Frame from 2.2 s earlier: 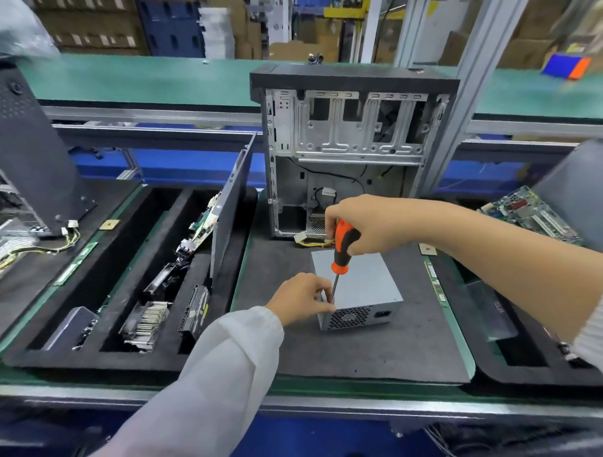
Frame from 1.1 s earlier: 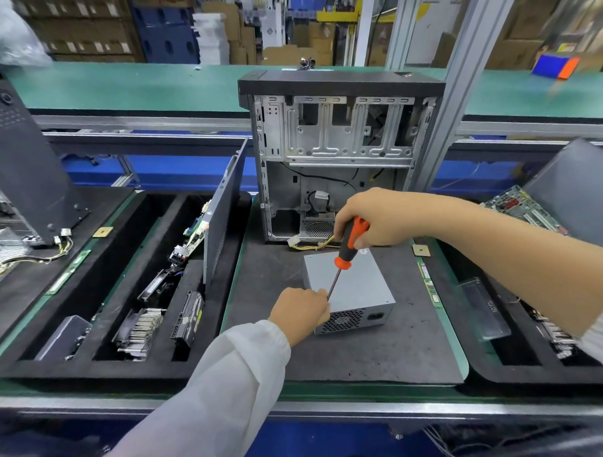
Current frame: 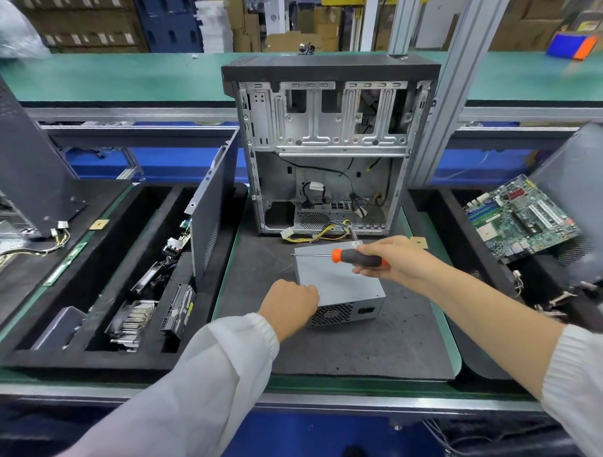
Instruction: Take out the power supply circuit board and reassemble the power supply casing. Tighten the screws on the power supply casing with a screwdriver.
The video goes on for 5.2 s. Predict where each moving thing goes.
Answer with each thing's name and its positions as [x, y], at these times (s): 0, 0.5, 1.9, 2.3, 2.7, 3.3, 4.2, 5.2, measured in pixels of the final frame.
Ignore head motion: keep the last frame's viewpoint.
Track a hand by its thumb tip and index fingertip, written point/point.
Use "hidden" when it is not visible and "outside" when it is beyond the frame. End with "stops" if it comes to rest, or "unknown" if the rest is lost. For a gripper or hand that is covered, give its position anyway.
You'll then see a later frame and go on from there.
orange and black screwdriver: [347, 256] [342, 263] [386, 275] [391, 228] [331, 209] [311, 207] [317, 221] [356, 287]
grey metal power supply cover: [339, 276] [339, 276] [338, 272] [335, 225] [278, 198] [262, 252] [275, 254] [275, 254]
power supply unit with fan grille: [343, 299] [343, 299] [343, 299] [343, 299] [343, 299] [343, 299] [343, 299] [345, 286]
left hand: [293, 298]/[303, 301] [310, 295]/[306, 294] [301, 271]/[303, 297] [300, 223]/[301, 257] [244, 191]/[227, 219] [216, 283]/[219, 264] [227, 275]/[234, 278] [245, 280]/[267, 283]
right hand: [355, 248]/[353, 257] [354, 257]/[350, 264] [367, 278]/[381, 280] [368, 230]/[379, 236] [324, 216]/[317, 196] [298, 215]/[306, 226] [311, 227]/[319, 229] [347, 302]/[361, 294]

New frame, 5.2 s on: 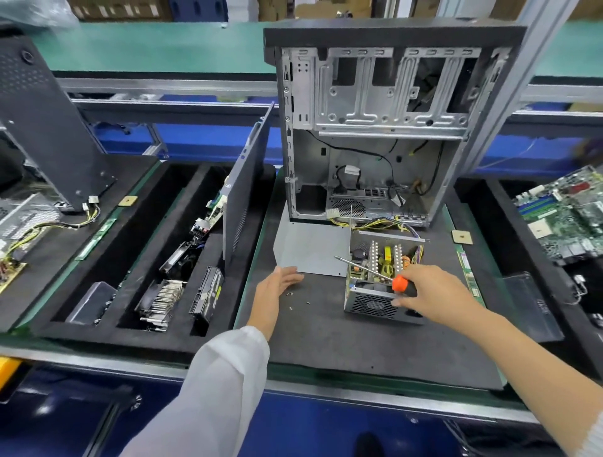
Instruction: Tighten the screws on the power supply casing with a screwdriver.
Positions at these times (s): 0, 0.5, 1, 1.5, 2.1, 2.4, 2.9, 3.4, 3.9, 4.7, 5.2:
orange and black screwdriver: [398, 283] [435, 241] [443, 210] [448, 178] [432, 167] [450, 147] [423, 153] [416, 156] [395, 155] [402, 143] [397, 145]
power supply unit with fan grille: [383, 280] [423, 284] [417, 249] [411, 245] stops
left hand: [277, 267]/[299, 271] [383, 265]/[390, 262] [376, 218]/[384, 227] [376, 211]/[377, 227] [375, 215]/[382, 225] [370, 213]/[381, 221] [372, 212]/[385, 217] [372, 211]/[377, 211] [371, 213]/[375, 224] [376, 195]/[384, 193] [379, 185]/[385, 181]
right hand: [387, 298]/[403, 291] [421, 269]/[434, 263] [431, 199]/[422, 168] [443, 170]/[424, 156] [434, 179]/[405, 169] [440, 137]/[423, 157] [405, 151]/[413, 170] [397, 155]/[405, 172] [375, 165]/[405, 169] [383, 120]/[418, 126] [393, 130]/[384, 125]

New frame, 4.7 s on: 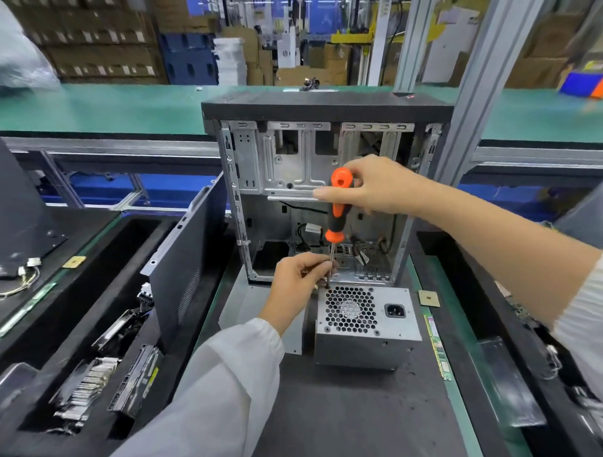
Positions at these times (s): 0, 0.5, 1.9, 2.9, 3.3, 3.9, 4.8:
orange and black screwdriver: [337, 219] [332, 221] [330, 220] [329, 220] [335, 221] [345, 223] [352, 233]
left hand: [325, 264]/[334, 262] [326, 255]/[333, 250] [335, 247]/[337, 242] [330, 248]/[334, 241] [341, 247]/[333, 248] [334, 298]/[329, 293] [337, 305]/[335, 290]
right hand: [313, 198]/[355, 200] [325, 207]/[318, 200] [315, 197]/[333, 189] [308, 200]/[331, 196] unknown

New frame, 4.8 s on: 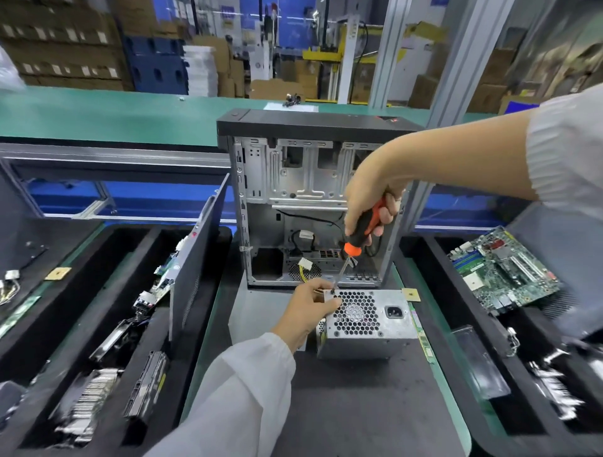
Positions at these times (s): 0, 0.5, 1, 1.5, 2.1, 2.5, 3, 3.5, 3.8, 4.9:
orange and black screwdriver: [359, 236] [360, 243] [342, 251] [360, 240] [374, 244] [403, 242] [412, 248] [410, 251] [410, 253] [393, 239]
left hand: [340, 301]/[337, 288] [340, 298]/[343, 284] [337, 296]/[343, 286] [339, 290]/[341, 286] [336, 284]/[337, 284] [330, 261]/[329, 265] [348, 265]/[358, 274] [354, 271]/[362, 287] [363, 283]/[360, 298] [375, 289]/[373, 290]
right hand: [348, 233]/[374, 238] [348, 253]/[376, 237] [345, 230]/[341, 232] [375, 231]/[362, 217] [396, 230]/[384, 219] [406, 243]/[426, 234] [414, 246]/[439, 237] [411, 251]/[436, 241] [412, 246]/[437, 240] [402, 237]/[399, 224]

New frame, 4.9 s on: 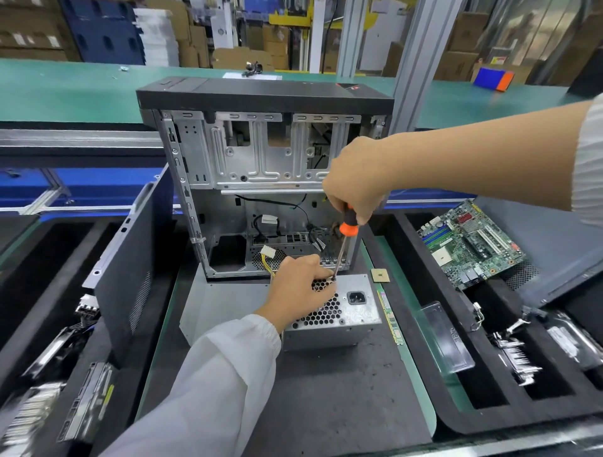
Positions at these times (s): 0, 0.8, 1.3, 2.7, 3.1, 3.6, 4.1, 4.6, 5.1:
orange and black screwdriver: [350, 224] [346, 229] [349, 223] [334, 219] [335, 218] [343, 216] [338, 212] [340, 214] [343, 211]
left hand: [336, 278]/[335, 278] [344, 281]/[328, 280] [341, 261]/[331, 275] [339, 248]/[349, 243] [342, 250]/[347, 248] [339, 243]/[347, 243] [343, 240]/[334, 245] [344, 241]/[334, 245] [337, 274]/[334, 265]
right hand: [360, 222]/[356, 207] [352, 226]/[359, 217] [320, 221]/[358, 189] [327, 205]/[324, 194] [311, 204]/[345, 188] [314, 197]/[360, 186] [312, 189]/[357, 180] [316, 192]/[345, 185] [334, 197]/[337, 193]

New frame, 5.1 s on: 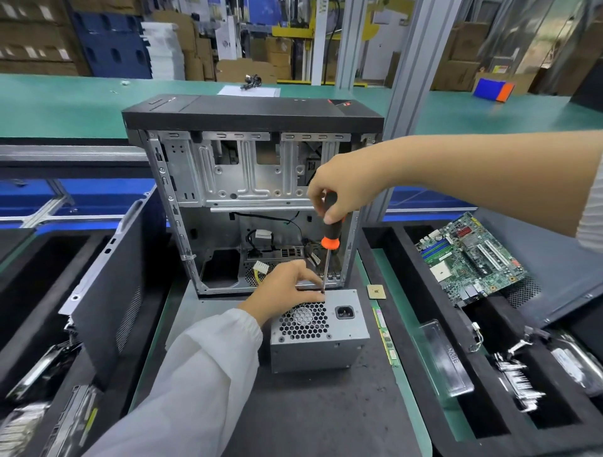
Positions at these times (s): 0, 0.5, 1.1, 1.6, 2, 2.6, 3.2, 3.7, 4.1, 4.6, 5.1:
orange and black screwdriver: [331, 233] [330, 228] [347, 269] [349, 278] [348, 279] [353, 272] [345, 271] [350, 270] [348, 273] [345, 278] [343, 278]
left hand: [327, 295]/[325, 285] [326, 285]/[321, 286] [297, 288]/[301, 292] [308, 286]/[326, 287] [308, 289]/[327, 297] [328, 318]/[336, 316] [336, 313]/[340, 315] [336, 313]/[344, 313] [336, 313]/[345, 317] [336, 314]/[342, 321] [337, 315]/[342, 325]
right hand: [321, 218]/[325, 213] [337, 219]/[318, 219] [341, 245]/[341, 248] [345, 255]/[345, 256] [344, 256]/[344, 257] [336, 242]/[366, 243] [319, 237]/[358, 235] [328, 237]/[364, 241] [325, 240]/[362, 240] [323, 246]/[358, 243] [321, 250]/[349, 241]

